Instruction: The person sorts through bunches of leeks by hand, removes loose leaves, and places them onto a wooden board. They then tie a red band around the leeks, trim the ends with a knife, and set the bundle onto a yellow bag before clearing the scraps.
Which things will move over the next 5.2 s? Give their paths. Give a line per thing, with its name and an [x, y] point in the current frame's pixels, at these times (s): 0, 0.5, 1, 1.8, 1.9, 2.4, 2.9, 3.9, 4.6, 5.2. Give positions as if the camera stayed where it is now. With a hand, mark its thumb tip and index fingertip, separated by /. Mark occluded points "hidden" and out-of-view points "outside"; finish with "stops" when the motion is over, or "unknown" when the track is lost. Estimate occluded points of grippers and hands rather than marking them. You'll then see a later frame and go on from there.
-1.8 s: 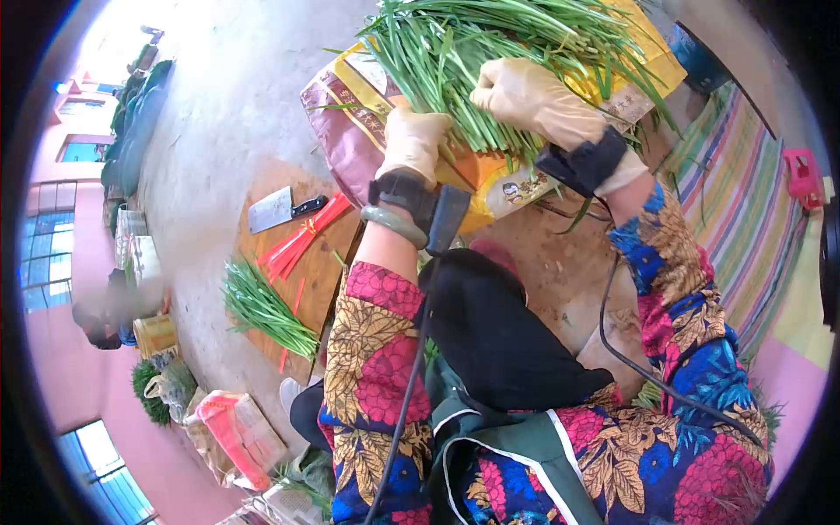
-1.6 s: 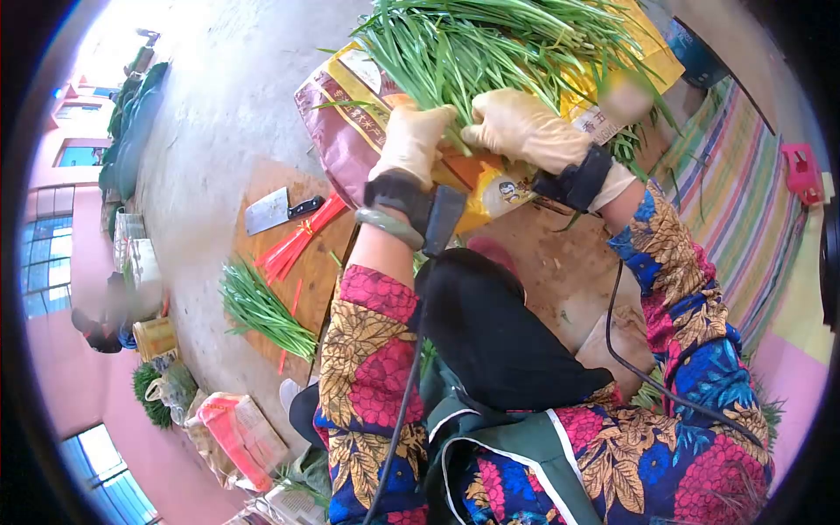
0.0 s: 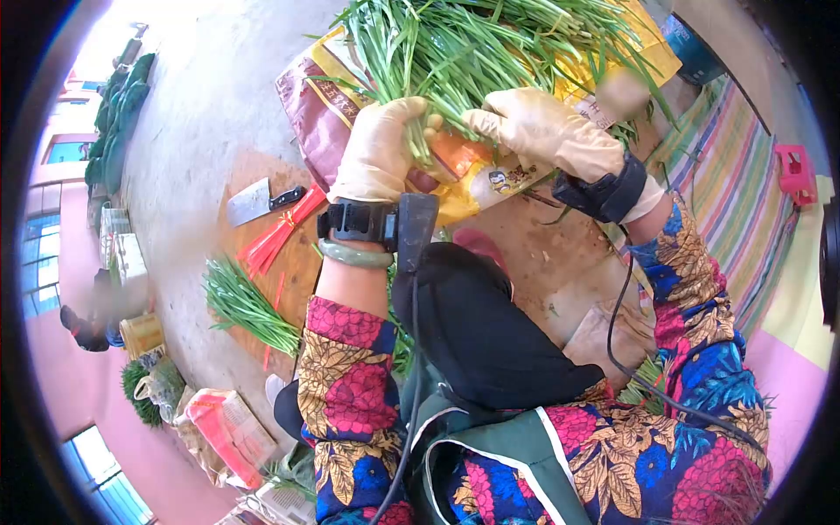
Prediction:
bunch of green leeks: [391, 66] [388, 67] [313, 88] [407, 90] [415, 88] [438, 66] [443, 60] [404, 66] [404, 73] [413, 75]
left hand: [418, 100]/[426, 101] [414, 96]/[424, 97] [289, 96]/[339, 95] [427, 120]/[445, 120] [434, 118]/[454, 118] [462, 110]/[475, 110] [463, 105]/[487, 103] [465, 102]/[472, 100] [432, 102]/[451, 103] [441, 108]/[458, 99]
right hand: [464, 119]/[492, 125] [466, 124]/[480, 142] [478, 120]/[489, 138] [522, 86]/[552, 88] [489, 116]/[539, 109] [507, 120]/[530, 106] [501, 98]/[492, 95] [461, 152]/[482, 127] [459, 65]/[472, 86] [492, 112]/[517, 110]

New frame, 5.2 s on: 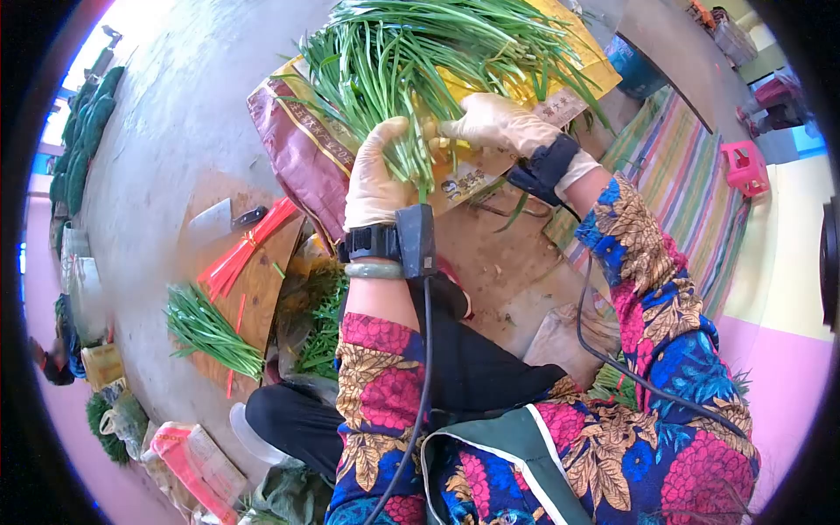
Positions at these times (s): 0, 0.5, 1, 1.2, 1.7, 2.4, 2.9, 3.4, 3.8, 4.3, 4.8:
bunch of green leeks: [378, 94] [383, 92] [368, 78] [371, 78] [382, 71] [384, 79] [359, 90] [364, 86] [373, 95] [373, 97] [390, 138]
handful of loose leek leaves: hidden hidden hidden hidden hidden hidden [519, 154] [478, 188] [465, 189] [507, 191] [287, 227]
left hand: [401, 124]/[415, 117] [430, 152]/[414, 118] [390, 110]/[411, 112] [406, 109]/[419, 115] [420, 101]/[429, 104] [412, 104]/[425, 112] [377, 111]/[396, 113] [383, 107]/[406, 110] [401, 113]/[409, 115] [400, 119]/[408, 117] [424, 115]/[428, 108]
right hand: [445, 129]/[467, 127] [420, 143]/[431, 140] [414, 127]/[420, 134] [420, 130]/[429, 132] [415, 125]/[423, 129] [456, 175]/[455, 174] [516, 137]/[504, 134] [423, 145]/[439, 142] [437, 159]/[435, 151] [486, 161]/[482, 164] [289, 264]/[283, 234]

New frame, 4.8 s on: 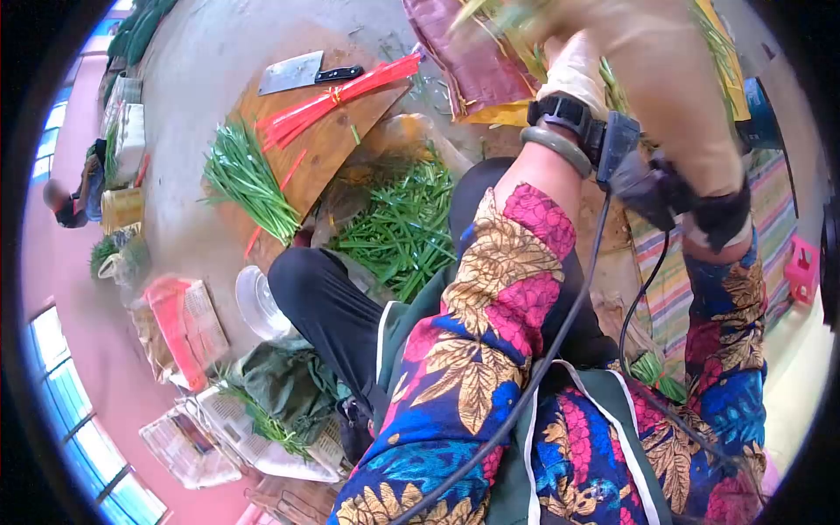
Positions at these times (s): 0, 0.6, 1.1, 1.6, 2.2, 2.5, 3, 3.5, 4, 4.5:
bunch of green leeks: [558, 33] outside outside outside outside outside outside outside outside outside
handful of loose leek leaves: [492, 13] hidden hidden hidden hidden hidden hidden hidden hidden [692, 103]
left hand: [605, 28]/[606, 26] [570, 16]/[573, 22] [580, 12]/[580, 16] [576, 13]/[577, 17] [575, 19]/[577, 23] [599, 20]/[594, 22] [588, 13]/[587, 16] [597, 7]/[601, 9] outside/[608, 6] [600, 3]/[612, 8]
right hand: [476, 50]/[469, 25] [623, 38]/[630, 50] [623, 50]/[632, 63] [638, 49]/[636, 58] [624, 56]/[624, 69] [600, 55]/[607, 50] [610, 58]/[611, 34] [632, 39]/[636, 18] [661, 36]/[647, 14] [668, 93]/[660, 78]

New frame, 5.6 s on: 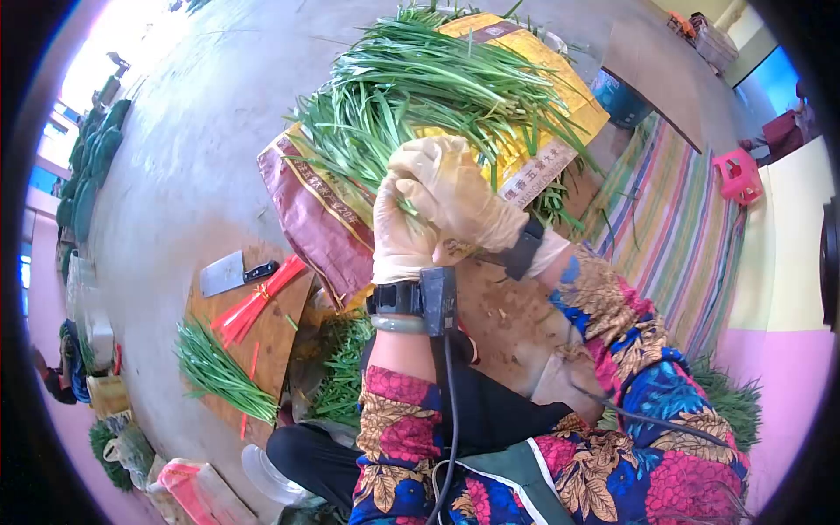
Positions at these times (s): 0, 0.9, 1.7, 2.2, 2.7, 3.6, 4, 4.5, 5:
bunch of green leeks: [361, 138] [314, 156] [362, 177] [369, 177] [375, 179] [371, 175] [373, 175] stops
left hand: [390, 172]/[409, 154] [359, 183]/[367, 171] [409, 201]/[429, 185] [419, 198]/[426, 191] [429, 201]/[437, 189] [397, 189]/[420, 173] [401, 187]/[419, 171] [413, 192]/[429, 183] [407, 190]/[425, 175]
right hand: [400, 194]/[394, 163] [481, 103]/[492, 90] [427, 171]/[432, 183] [428, 222]/[443, 227] [465, 207]/[470, 223] [418, 205]/[435, 204] [434, 187]/[450, 197] [412, 203]/[430, 206] [445, 169]/[443, 184]

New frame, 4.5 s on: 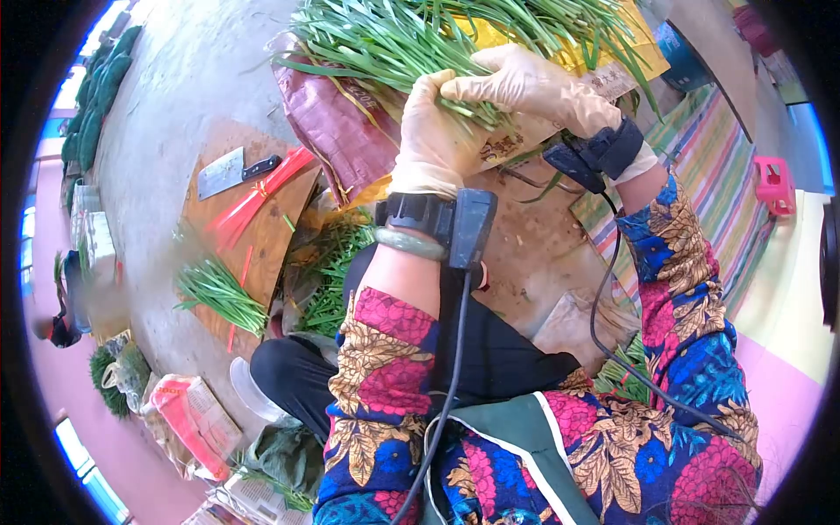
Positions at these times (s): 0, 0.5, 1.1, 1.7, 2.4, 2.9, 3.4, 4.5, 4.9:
bunch of green leeks: [404, 52] [409, 50] [368, 58] [247, 184] [199, 376] [190, 211] [309, 182] [162, 301] [177, 257]
left hand: [448, 77]/[469, 70] [441, 72]/[466, 60] [449, 93]/[469, 84] [347, 255]/[359, 238] [254, 376]/[254, 364] [239, 249]/[241, 231] [361, 273]/[378, 238] [175, 291]/[167, 269] [188, 281]/[184, 254]
right hand: [447, 85]/[467, 96] [494, 53]/[489, 71] [394, 142]/[381, 130] [255, 163]/[264, 175] [280, 523]/[279, 516] [126, 280]/[149, 255] [345, 149]/[306, 168] [135, 307]/[121, 283] [191, 303]/[186, 285]

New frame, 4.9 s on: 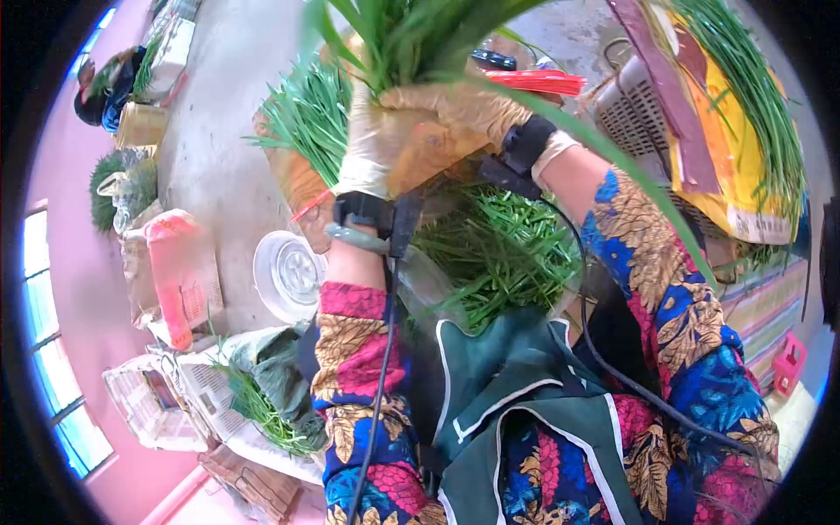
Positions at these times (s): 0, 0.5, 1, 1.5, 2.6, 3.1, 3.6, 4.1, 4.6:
bunch of green leeks: [407, 46] [416, 107] [437, 142] [440, 130] [441, 134] [445, 136] [449, 131] [437, 142] [439, 136]
left hand: [402, 80]/[397, 54] [411, 106]/[422, 95] [429, 168]/[467, 155] [449, 160]/[480, 142] [464, 163]/[479, 151] [457, 167]/[476, 153] [453, 162]/[477, 149] [442, 157]/[475, 151] [457, 159]/[480, 147]
right hand: [389, 107]/[379, 86] [391, 89]/[394, 102] [437, 130]/[439, 145] [484, 218]/[504, 189] [482, 179]/[497, 182] [493, 170]/[501, 179] [475, 170]/[492, 179] [476, 153]/[486, 162] [488, 145]/[491, 155]

